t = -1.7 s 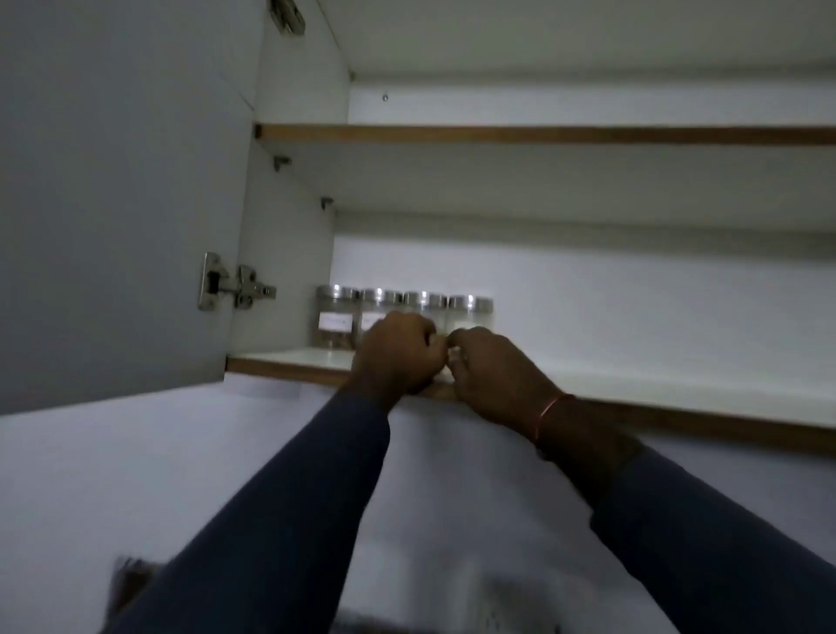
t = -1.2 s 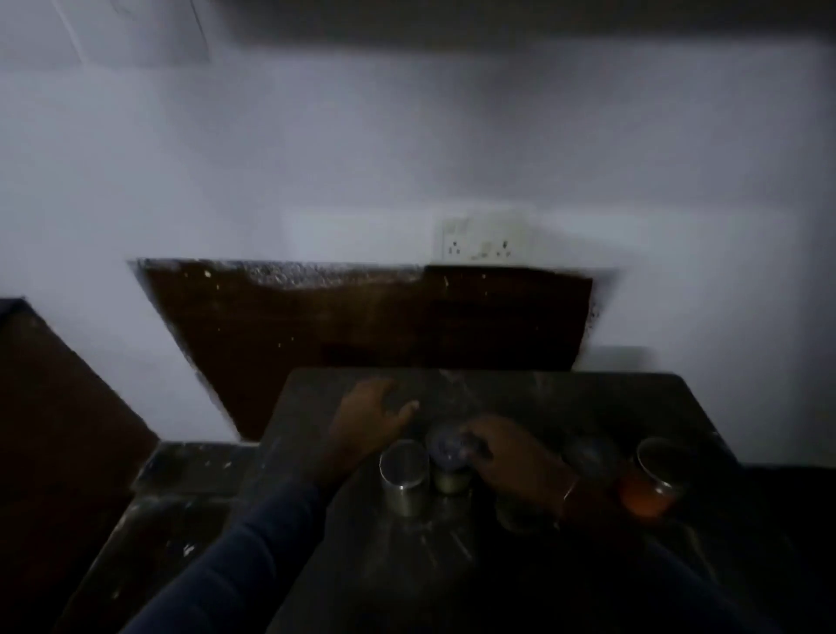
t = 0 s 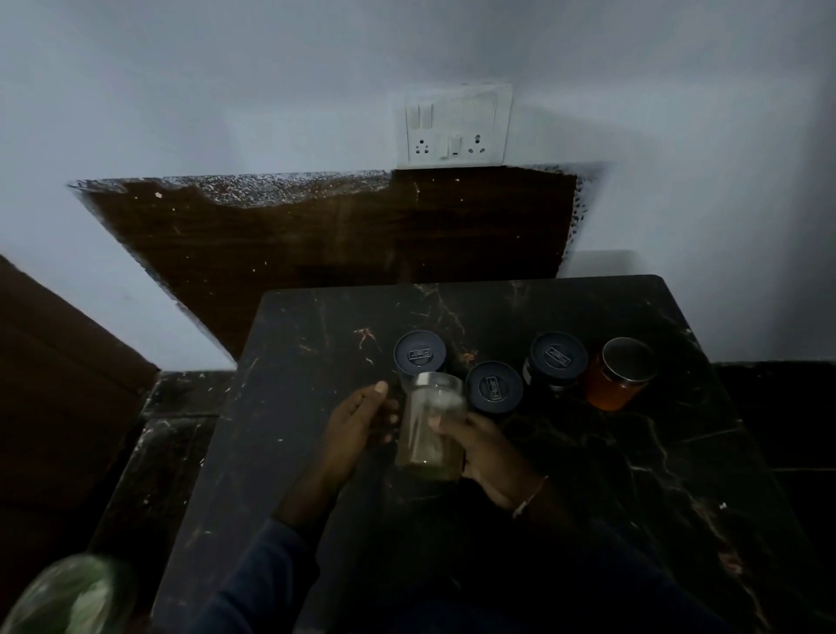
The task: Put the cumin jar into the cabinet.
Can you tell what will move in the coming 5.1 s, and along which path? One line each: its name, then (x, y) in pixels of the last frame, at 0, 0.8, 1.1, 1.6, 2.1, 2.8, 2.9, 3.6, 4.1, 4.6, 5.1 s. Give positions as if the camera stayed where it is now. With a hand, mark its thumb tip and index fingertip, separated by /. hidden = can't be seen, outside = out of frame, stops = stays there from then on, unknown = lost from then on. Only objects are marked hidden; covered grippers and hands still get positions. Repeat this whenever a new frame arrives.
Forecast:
steel-lidded jar of brown spice (cumin): (432, 426) (416, 402) (413, 391) (405, 386) (418, 382) (417, 379) (416, 356) outside outside outside outside
left hand: (384, 387)/(397, 394) (405, 395)/(410, 380) (402, 388)/(402, 385) (384, 386)/(392, 372) (390, 390)/(398, 374) (385, 381)/(391, 365) (387, 356)/(389, 339) outside outside outside outside
right hand: (428, 428)/(425, 413) (425, 389)/(426, 386) (433, 375)/(427, 370) (431, 374)/(423, 372) (433, 369)/(425, 369) (439, 352)/(422, 356) (437, 330)/(420, 336) unknown

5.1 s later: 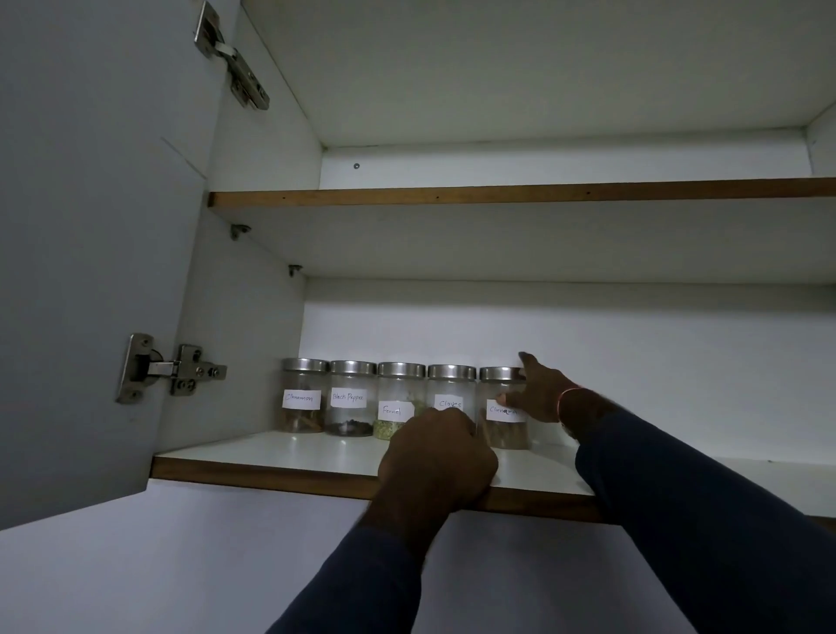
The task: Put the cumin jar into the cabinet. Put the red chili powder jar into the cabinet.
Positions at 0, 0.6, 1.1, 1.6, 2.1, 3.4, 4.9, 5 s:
left hand: (478, 434)/(472, 450) outside/(605, 633) unknown
right hand: (498, 396)/(522, 357) outside unknown

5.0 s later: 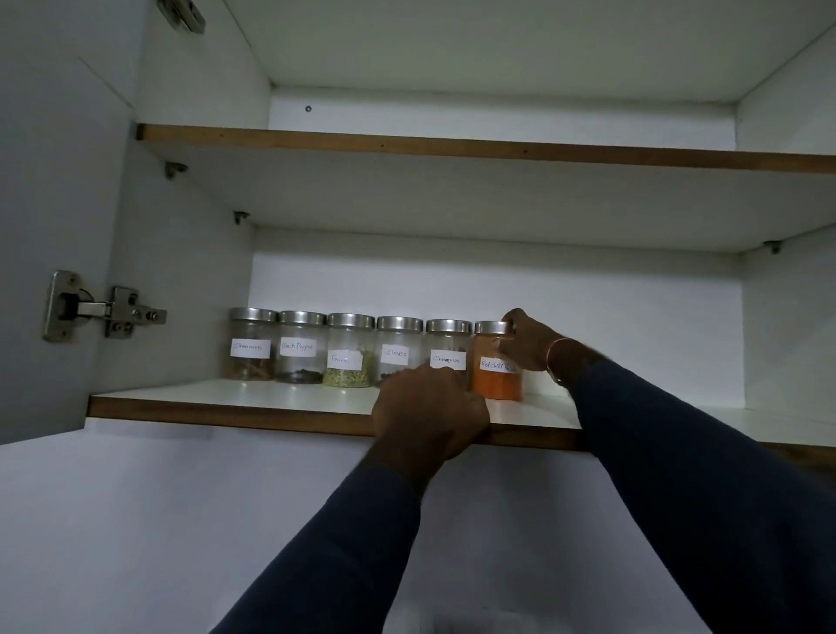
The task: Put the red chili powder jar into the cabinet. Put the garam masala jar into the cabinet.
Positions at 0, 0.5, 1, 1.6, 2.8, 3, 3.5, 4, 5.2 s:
grey-lidded garam masala jar: outside outside outside outside hidden outside outside outside (704, 521)
left hand: (477, 381)/(451, 409) (474, 382)/(452, 405) (472, 380)/(449, 410) outside unknown
right hand: (496, 344)/(502, 328) (499, 346)/(503, 323) (507, 333)/(519, 315) outside unknown

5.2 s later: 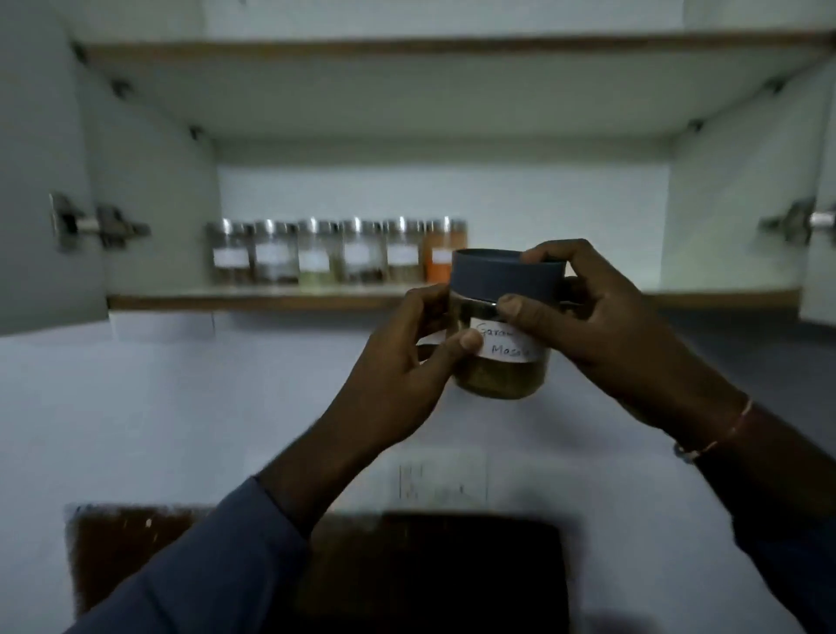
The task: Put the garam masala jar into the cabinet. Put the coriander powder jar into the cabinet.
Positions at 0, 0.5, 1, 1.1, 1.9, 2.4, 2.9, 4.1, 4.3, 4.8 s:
grey-lidded garam masala jar: (504, 323) (508, 253) (491, 259) stops
left hand: (473, 330)/(466, 292) (464, 259)/(444, 280) (458, 266)/(442, 284) (458, 264)/(444, 282) (457, 273)/(438, 296) outside outside outside outside outside
right hand: (515, 305)/(518, 260) (498, 229)/(515, 224) (491, 243)/(498, 238) (489, 242)/(498, 237) (479, 314)/(480, 304) outside outside outside outside outside

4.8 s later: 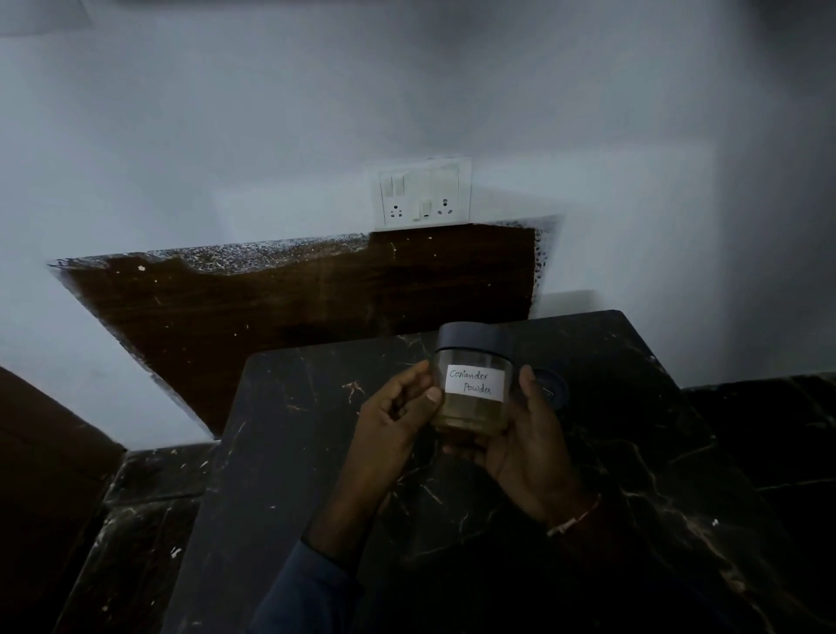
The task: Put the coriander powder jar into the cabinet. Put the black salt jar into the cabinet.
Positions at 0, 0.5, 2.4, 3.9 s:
grey-lidded coriander powder jar: (472, 379) (558, 2) outside hidden
left hand: (433, 395)/(429, 365) (506, 68)/outside outside (528, 425)/(516, 398)
right hand: (521, 374)/(469, 371) (590, 9)/outside outside (534, 414)/(573, 365)

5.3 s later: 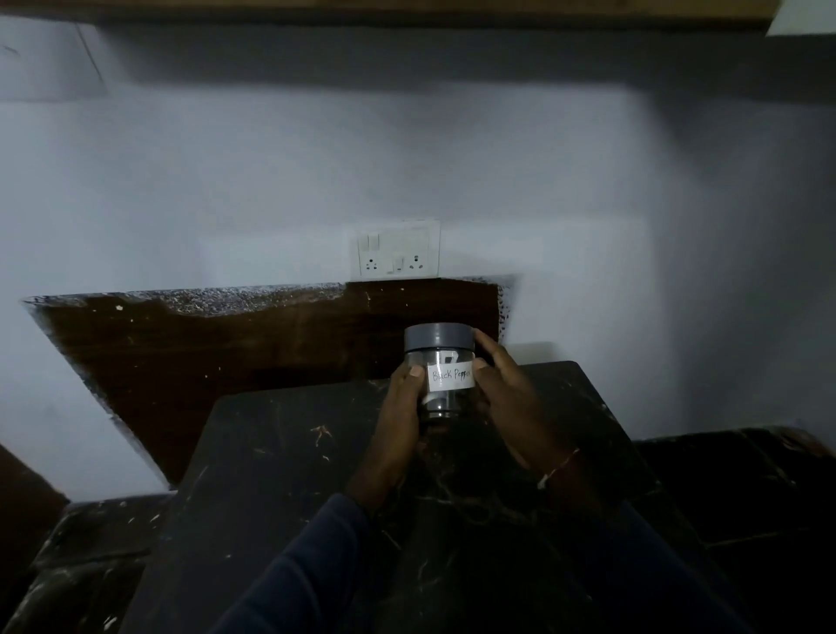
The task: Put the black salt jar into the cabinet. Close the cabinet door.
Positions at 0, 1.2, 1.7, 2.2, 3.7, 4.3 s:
grey-lidded black salt jar: (440, 370) outside outside outside outside outside
right hand: (474, 359)/(472, 328) outside outside outside (553, 30)/outside unknown

